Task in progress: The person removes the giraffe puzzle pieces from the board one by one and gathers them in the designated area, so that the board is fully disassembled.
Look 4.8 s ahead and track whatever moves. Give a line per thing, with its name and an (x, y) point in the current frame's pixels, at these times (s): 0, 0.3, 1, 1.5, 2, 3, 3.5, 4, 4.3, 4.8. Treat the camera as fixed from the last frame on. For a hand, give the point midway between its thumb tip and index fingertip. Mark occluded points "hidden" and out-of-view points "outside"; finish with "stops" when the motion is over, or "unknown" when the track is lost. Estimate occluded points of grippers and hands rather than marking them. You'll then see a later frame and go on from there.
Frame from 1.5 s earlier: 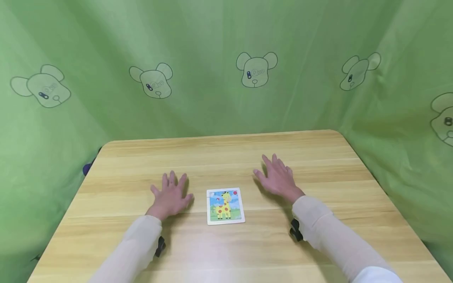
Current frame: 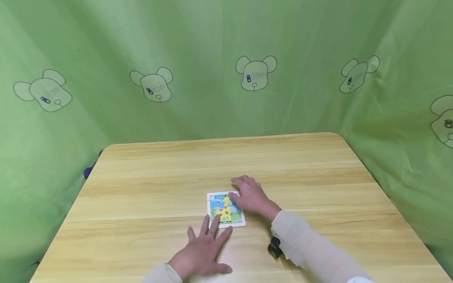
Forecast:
right hand: (241, 186) (233, 191) (225, 199) (225, 201) (225, 201) (225, 201) (224, 199) stops

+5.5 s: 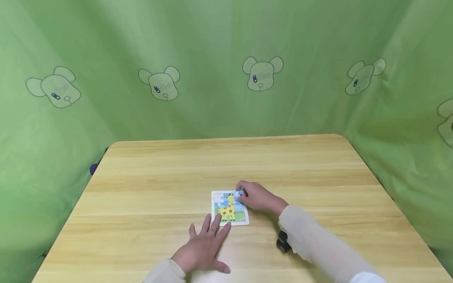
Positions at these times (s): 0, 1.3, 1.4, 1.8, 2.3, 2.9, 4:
blue puzzle piece with white cloud: (239, 193) (263, 188) stops
right hand: (247, 195) (271, 188) (271, 188) (268, 184) (242, 192) (233, 200) (233, 197)

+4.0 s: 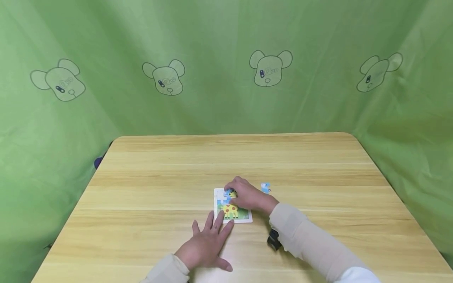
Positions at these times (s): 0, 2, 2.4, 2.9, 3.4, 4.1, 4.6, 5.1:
puzzle piece with giraffe head: (231, 193) (280, 186) stops
right hand: (238, 195) (288, 184) (290, 184) (290, 184) (288, 184) (284, 179) (265, 183) (252, 191)

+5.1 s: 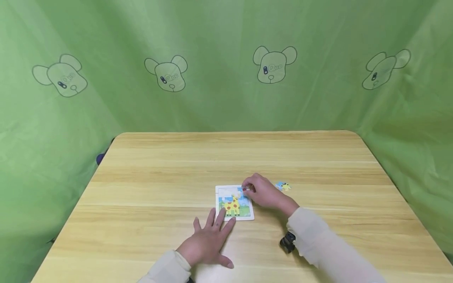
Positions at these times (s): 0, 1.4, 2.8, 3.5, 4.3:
blue puzzle piece with red sun: (241, 191) hidden (247, 187) (270, 185) (303, 186)
right hand: (254, 189) (249, 196) (254, 187) (278, 185) (309, 184)

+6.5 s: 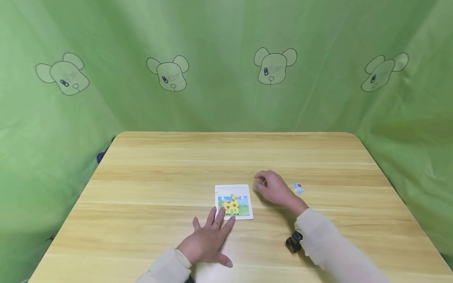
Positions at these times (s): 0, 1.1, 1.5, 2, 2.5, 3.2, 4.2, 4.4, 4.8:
puzzle piece with sky, grass and giraffe rump: (222, 201) (222, 201) (222, 201) (223, 201) (223, 201) (223, 199) (254, 202) (258, 202) (267, 201)
right hand: (265, 180) (237, 198) (237, 200) (237, 200) (236, 198) (236, 197) (264, 199) (270, 200) (280, 197)

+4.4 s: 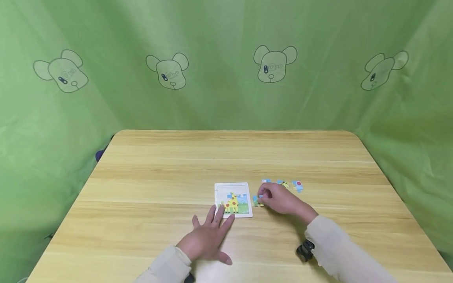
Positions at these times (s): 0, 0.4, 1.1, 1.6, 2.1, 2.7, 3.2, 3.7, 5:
puzzle piece with sky, grass and giraffe rump: (258, 200) (267, 199) (269, 197) (268, 197) (270, 196) (272, 196) (272, 196) (272, 196) hidden
puzzle piece with giraffe neck: (233, 199) (233, 199) (233, 199) (233, 199) (233, 199) (233, 199) (234, 198) (234, 196) (258, 192)
right hand: (270, 198) (279, 196) (281, 194) (279, 191) (258, 192) (244, 197) (244, 197) (241, 194) (268, 187)

